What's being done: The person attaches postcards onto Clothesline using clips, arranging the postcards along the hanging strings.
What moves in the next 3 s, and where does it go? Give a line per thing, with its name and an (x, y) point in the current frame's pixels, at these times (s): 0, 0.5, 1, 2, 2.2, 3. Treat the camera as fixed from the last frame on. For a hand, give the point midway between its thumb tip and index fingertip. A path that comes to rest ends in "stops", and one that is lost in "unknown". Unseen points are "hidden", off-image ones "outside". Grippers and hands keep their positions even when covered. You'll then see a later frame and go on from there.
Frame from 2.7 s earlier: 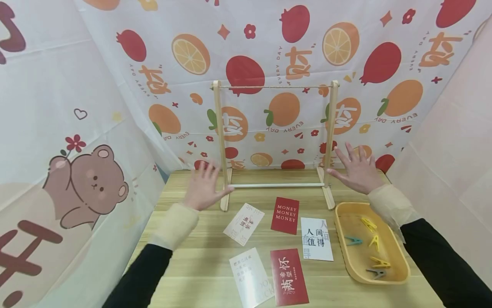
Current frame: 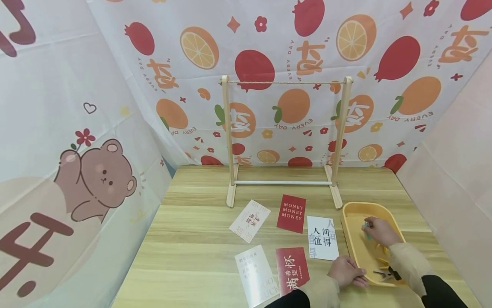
cream GOOD LUCK postcard: (256, 275) (256, 275) (256, 275) (242, 228) (239, 208) (254, 114)
blue clip: (367, 231) (366, 232) (371, 230) (368, 226) (365, 213) (282, 76)
right hand: (353, 226) (351, 226) (355, 225) (354, 218) (354, 205) (273, 66)

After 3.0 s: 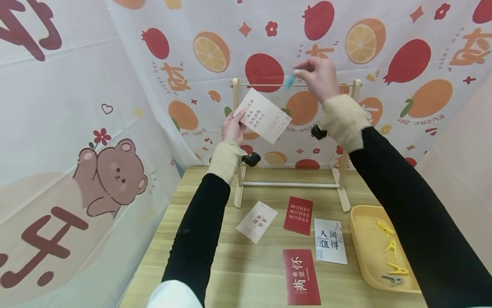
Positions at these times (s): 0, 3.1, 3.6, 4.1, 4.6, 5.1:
blue clip: (291, 79) (255, 82) stops
yellow clip: (397, 269) (397, 269) (391, 270) (385, 271) (379, 265) (383, 258)
left hand: (230, 107) (358, 267) (356, 271) stops
right hand: (283, 69) (376, 272) unknown

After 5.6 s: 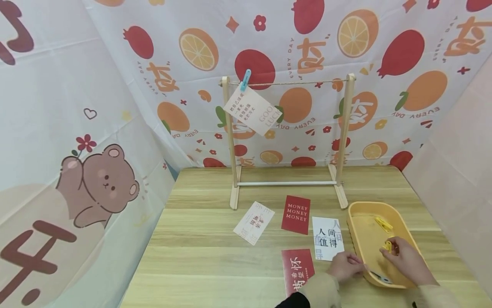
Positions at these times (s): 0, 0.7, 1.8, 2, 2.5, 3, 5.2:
red postcard with Chinese characters: (298, 272) (303, 279) (280, 140) (274, 121) (276, 112) stops
yellow clip: (387, 248) (387, 251) (350, 117) (304, 80) (273, 76) (271, 79) (267, 81)
left hand: (349, 265) (286, 261) (244, 134) (238, 111) (242, 102) (242, 99) (357, 272)
right hand: (372, 249) (379, 250) (347, 113) (298, 70) (265, 62) (261, 67) (366, 266)

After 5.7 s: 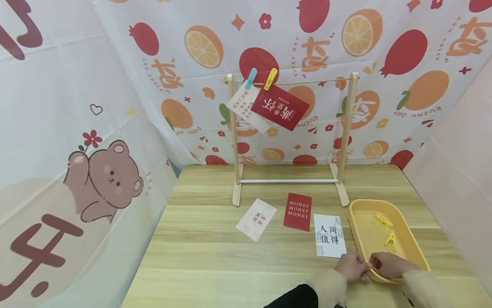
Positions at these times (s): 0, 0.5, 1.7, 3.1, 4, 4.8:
pale pink postcard with red characters: (256, 220) (256, 220) (256, 220) (260, 217) (262, 220) (283, 144)
gray clip: (377, 267) hidden (388, 247) (385, 245) (386, 247) (381, 154)
left hand: (359, 270) (359, 269) (342, 254) (244, 224) (244, 222) (264, 150)
right hand: (363, 270) (359, 267) (375, 240) (371, 239) (372, 240) (372, 149)

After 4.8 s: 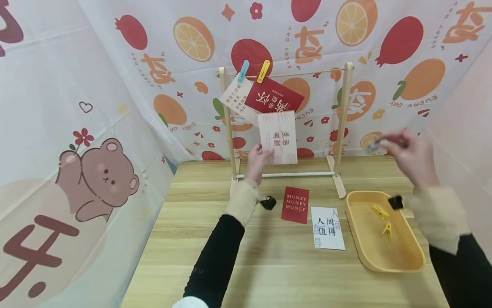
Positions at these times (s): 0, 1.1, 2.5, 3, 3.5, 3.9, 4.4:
pale pink postcard with red characters: (278, 138) (289, 104) stops
gray clip: (376, 145) (293, 66) (287, 72) stops
yellow clip: (387, 229) (387, 229) (387, 229) (387, 229) (376, 229) (369, 229) (369, 221)
left hand: (259, 145) (278, 112) (332, 230) (352, 255) stops
right hand: (367, 141) (280, 54) (357, 201) unknown

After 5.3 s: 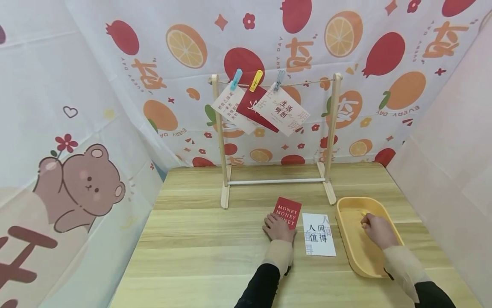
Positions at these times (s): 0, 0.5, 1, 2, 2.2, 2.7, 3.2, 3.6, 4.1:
red MONEY postcard: (286, 215) (284, 217) (285, 219) (289, 208) (290, 205) (297, 127) (299, 118) (300, 111) (299, 112)
yellow clip: (364, 226) (364, 228) (363, 229) (370, 228) (375, 215) (347, 92) (307, 71) (303, 76) (298, 81)
right hand: (352, 225) (352, 228) (351, 229) (358, 225) (364, 205) (342, 84) (300, 57) (295, 63) (290, 68)

